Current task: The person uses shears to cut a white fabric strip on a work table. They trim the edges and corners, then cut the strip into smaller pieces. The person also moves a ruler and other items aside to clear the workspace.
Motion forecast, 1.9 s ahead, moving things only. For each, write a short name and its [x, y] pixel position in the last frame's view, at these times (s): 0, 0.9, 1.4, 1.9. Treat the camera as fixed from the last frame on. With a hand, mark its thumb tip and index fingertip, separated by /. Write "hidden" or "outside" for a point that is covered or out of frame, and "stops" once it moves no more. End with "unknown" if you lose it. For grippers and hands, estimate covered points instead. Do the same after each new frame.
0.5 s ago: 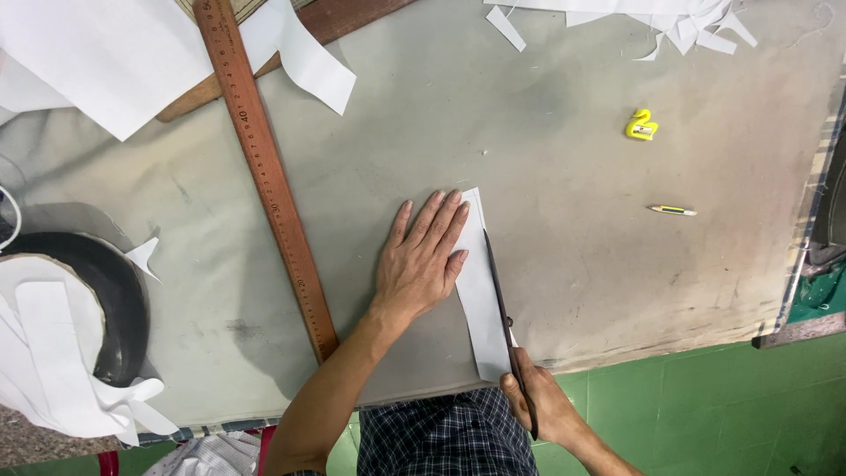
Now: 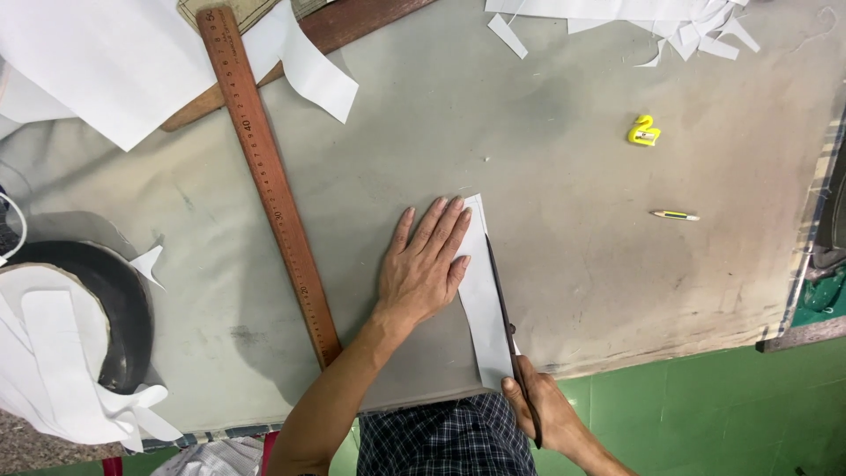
black tailor shears: [512, 337] [505, 316] [509, 318] [505, 306]
right hand: [501, 381]/[507, 387] [500, 358]/[496, 356] [504, 363]/[500, 361] [498, 347]/[501, 352]

